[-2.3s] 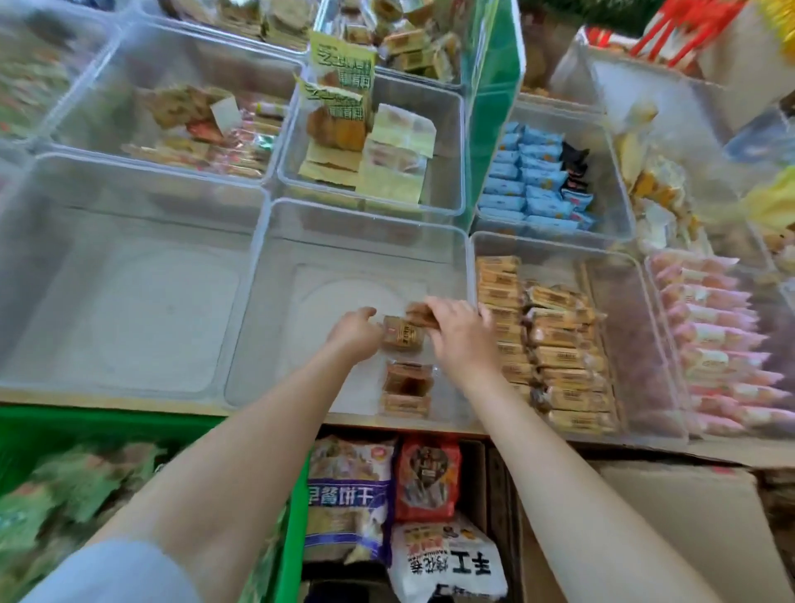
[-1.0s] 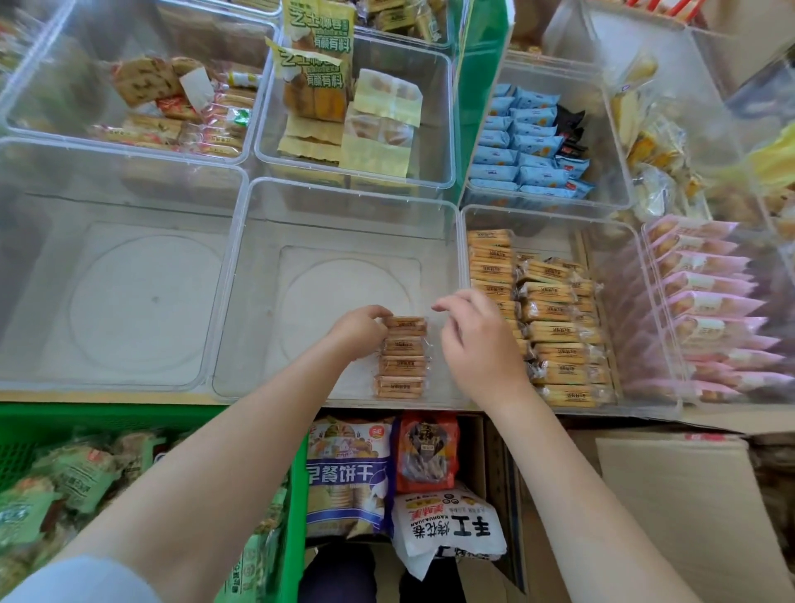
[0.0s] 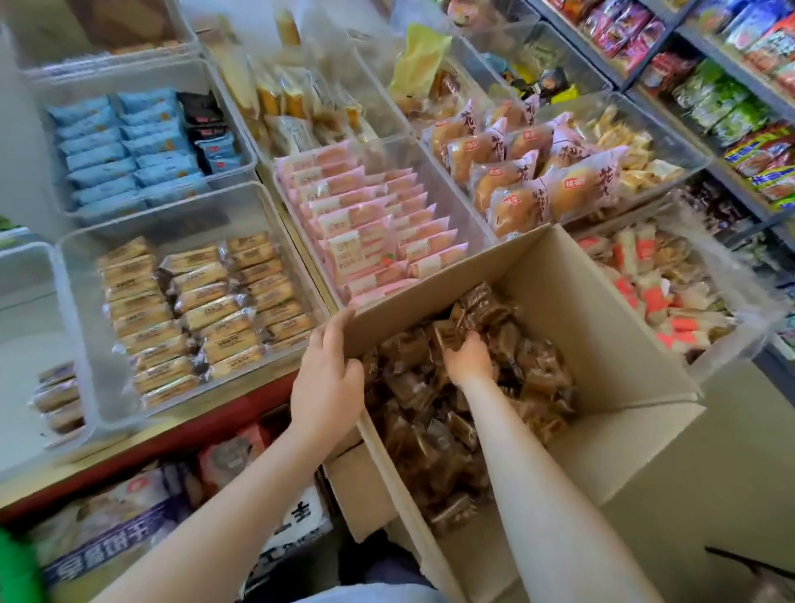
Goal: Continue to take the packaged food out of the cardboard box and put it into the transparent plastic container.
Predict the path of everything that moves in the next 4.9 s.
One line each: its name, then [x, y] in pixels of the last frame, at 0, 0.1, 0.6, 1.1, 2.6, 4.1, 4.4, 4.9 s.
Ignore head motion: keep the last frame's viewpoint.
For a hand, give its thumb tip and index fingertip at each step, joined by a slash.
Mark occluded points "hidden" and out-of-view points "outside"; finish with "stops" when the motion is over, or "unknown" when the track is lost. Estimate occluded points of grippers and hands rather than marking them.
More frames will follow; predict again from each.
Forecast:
brown wrapped snack packet: hidden [448, 334] [435, 316] [41, 363] [59, 358] stops
brown wrapped snack packet: hidden hidden hidden hidden hidden hidden [405, 352] [128, 375]
open cardboard box of snacks: [491, 398] [488, 391] [490, 394] [506, 373] [506, 373] [492, 390] [496, 392] [487, 369]
left hand: [350, 357]/[351, 303] [350, 356]/[352, 305] [355, 344]/[352, 304] [11, 341]/[49, 322] [52, 357]/[69, 354] [351, 366]/[346, 315] [349, 358]/[347, 325] [55, 381]/[81, 356]
right hand: [448, 344]/[470, 332] [443, 337]/[466, 331] [412, 321]/[448, 307] [52, 371]/[77, 350] [66, 326]/[62, 311] [423, 361]/[412, 326] [403, 352]/[401, 339] [101, 350]/[55, 387]

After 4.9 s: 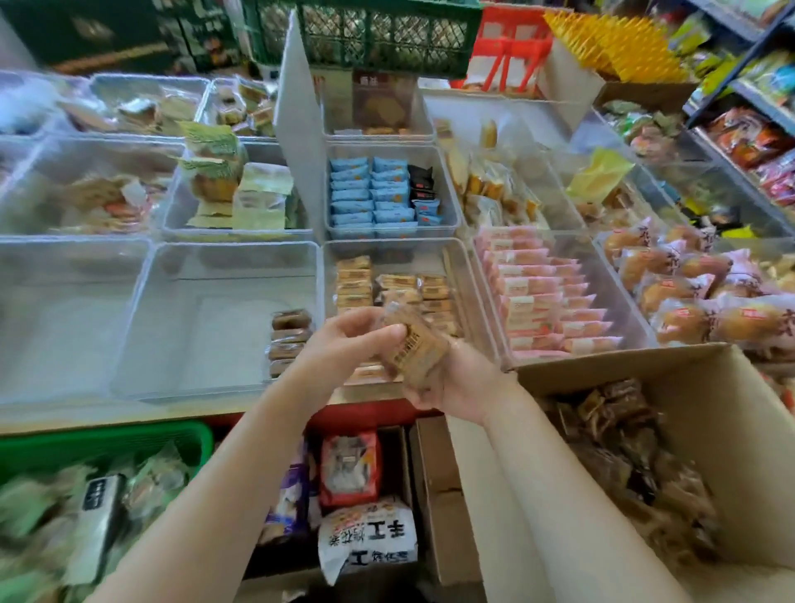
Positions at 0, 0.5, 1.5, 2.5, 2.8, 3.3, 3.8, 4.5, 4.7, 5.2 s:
brown wrapped snack packet: [414, 344] [257, 308] [290, 301] [290, 301] [290, 301] [290, 301] [290, 301] [290, 308] [288, 311] [296, 311]
brown wrapped snack packet: hidden hidden hidden hidden [580, 393] [353, 340] [291, 278] [292, 272] [277, 273] [293, 296]
open cardboard box of snacks: [634, 472] [634, 472] [634, 472] [598, 485] [603, 496] [627, 484] stops
left hand: [404, 330]/[400, 322] [253, 309]/[249, 295] [298, 305]/[308, 302] [521, 394]/[535, 359] [537, 369]/[540, 355] [341, 329]/[340, 313] [268, 298]/[266, 295] [276, 313]/[284, 299] [271, 312]/[281, 306] [276, 281]/[291, 302]
right hand: [408, 322]/[373, 336] [264, 311]/[268, 296] [382, 327]/[366, 322] [533, 425]/[534, 430] [600, 382]/[557, 376] [359, 335]/[354, 330] [294, 283]/[304, 272] [294, 277]/[305, 267] [290, 279]/[286, 268] [288, 312]/[283, 300]

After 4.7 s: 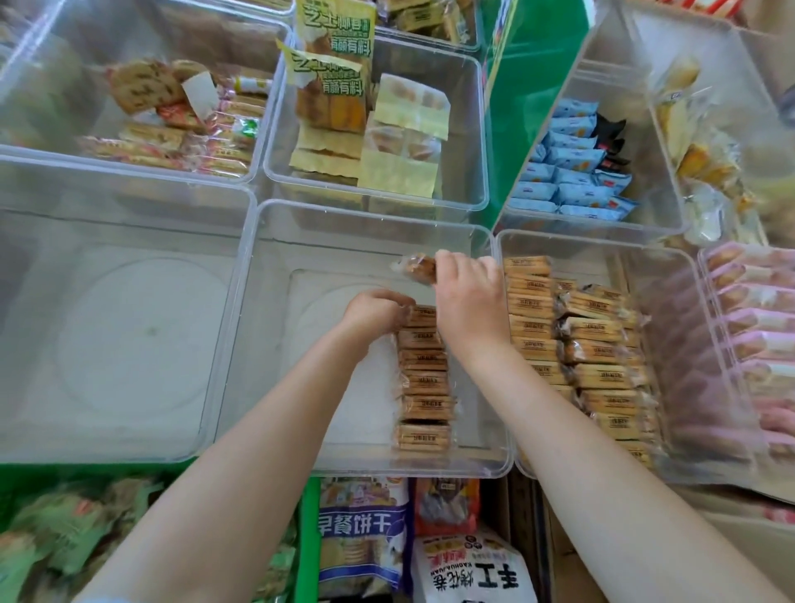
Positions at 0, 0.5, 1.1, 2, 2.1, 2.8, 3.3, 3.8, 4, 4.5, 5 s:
brown wrapped snack packet: [425, 269] [434, 300] [434, 300] [434, 300] [434, 300] [434, 300] [432, 302] [420, 306] [424, 303] [434, 306] [434, 306]
brown wrapped snack packet: hidden hidden hidden [774, 539] outside [538, 359] [437, 268] [409, 282] [422, 283] [429, 285] [429, 285]
open cardboard box of snacks: [739, 553] [739, 553] [739, 553] [738, 561] [744, 567] [760, 535] [760, 535] [760, 535] [760, 535] [760, 535] [762, 587]
left hand: [396, 315]/[411, 309] [420, 279]/[417, 300] outside outside outside [402, 348]/[411, 343] [419, 300]/[419, 281] [422, 290]/[396, 271] [427, 299]/[405, 283] outside outside
right hand: [445, 283]/[439, 264] [459, 347]/[444, 321] outside outside outside [565, 362]/[546, 352] [453, 281]/[450, 258] [437, 278]/[429, 275] [457, 304]/[447, 295] outside [758, 580]/[745, 559]

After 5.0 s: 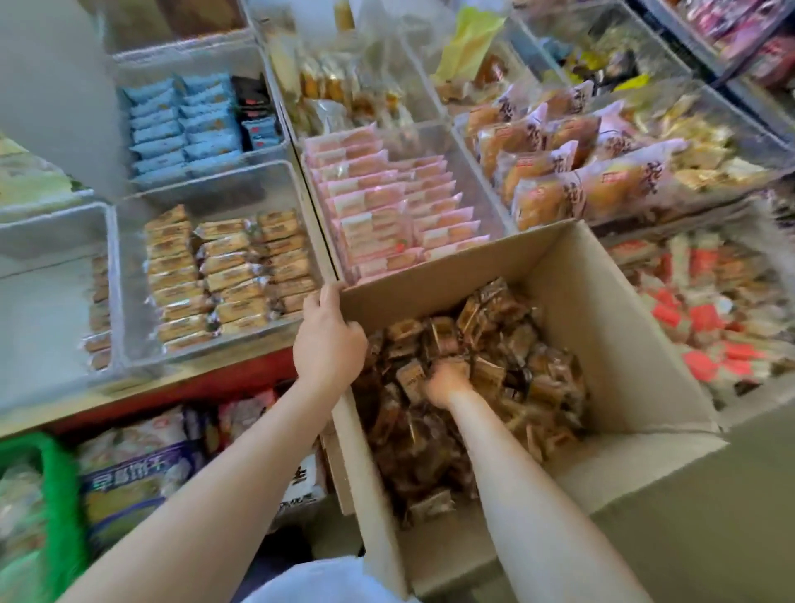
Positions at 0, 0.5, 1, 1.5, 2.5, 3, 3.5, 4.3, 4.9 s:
brown wrapped snack packet: hidden [409, 378] [221, 313] [38, 372] [69, 390] stops
brown wrapped snack packet: hidden hidden hidden hidden hidden [477, 376] [437, 346] outside [55, 372]
open cardboard box of snacks: [491, 392] [492, 387] [504, 358] [504, 358] [496, 388] [490, 386] [495, 394] [335, 369] [335, 369]
left hand: [346, 317]/[339, 281] [344, 315]/[339, 280] [122, 362]/[133, 352] outside [333, 341]/[306, 301] [381, 350]/[334, 295] [368, 340]/[327, 295] outside outside
right hand: [421, 382]/[436, 372] [403, 360]/[414, 359] [204, 324]/[200, 299] [13, 391]/[16, 368] [408, 330]/[410, 316] [476, 376]/[501, 368] [434, 338]/[443, 333] outside [38, 356]/[43, 353]

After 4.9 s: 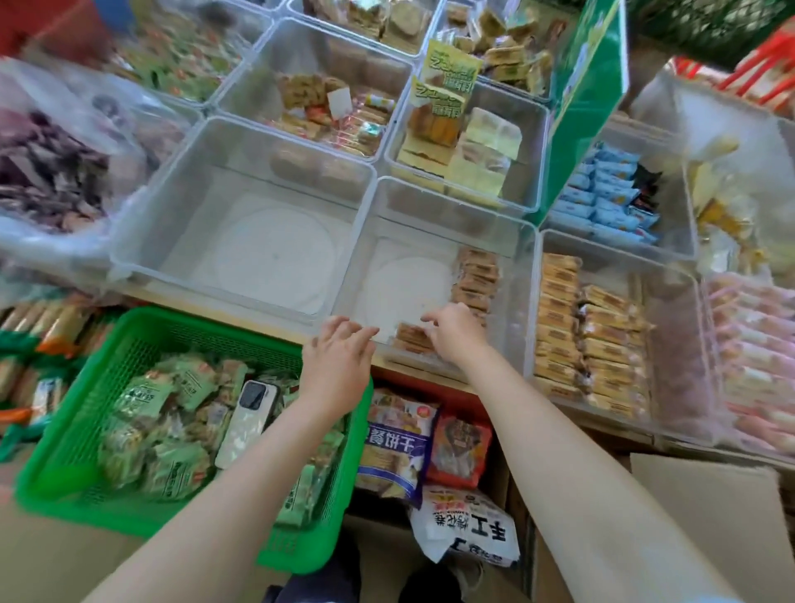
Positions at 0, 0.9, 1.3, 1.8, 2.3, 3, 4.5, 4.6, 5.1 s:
brown wrapped snack packet: hidden hidden outside [705, 474] [443, 303] [416, 312] stops
brown wrapped snack packet: hidden hidden hidden hidden hidden hidden outside outside [647, 501]
open cardboard box of snacks: [745, 535] outside outside [782, 586] [782, 586] [782, 586] [776, 601] outside [787, 595]
left hand: [369, 339]/[374, 322] outside outside [757, 460]/[744, 459] [375, 341]/[365, 340] [372, 333]/[368, 344] outside outside [597, 470]/[574, 418]
right hand: [434, 324]/[423, 317] outside outside outside/[765, 496] [450, 316]/[454, 294] [447, 314]/[452, 285] outside outside [601, 467]/[595, 433]

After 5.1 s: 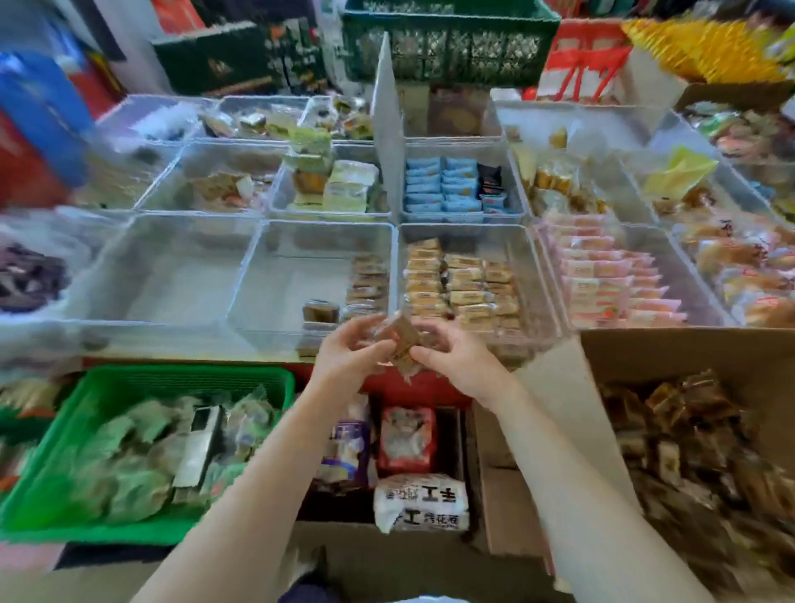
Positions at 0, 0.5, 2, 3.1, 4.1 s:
brown wrapped snack packet: [400, 341] [332, 274] [325, 302] stops
brown wrapped snack packet: hidden hidden hidden [736, 382] [314, 271]
left hand: [392, 345]/[383, 321] [277, 286]/[285, 285] [522, 325]/[528, 320] [692, 363]/[672, 317] [256, 303]/[253, 285]
right hand: [402, 346]/[401, 328] [322, 277]/[329, 267] [582, 330]/[576, 314] [753, 379]/[741, 364] [319, 277]/[325, 269]

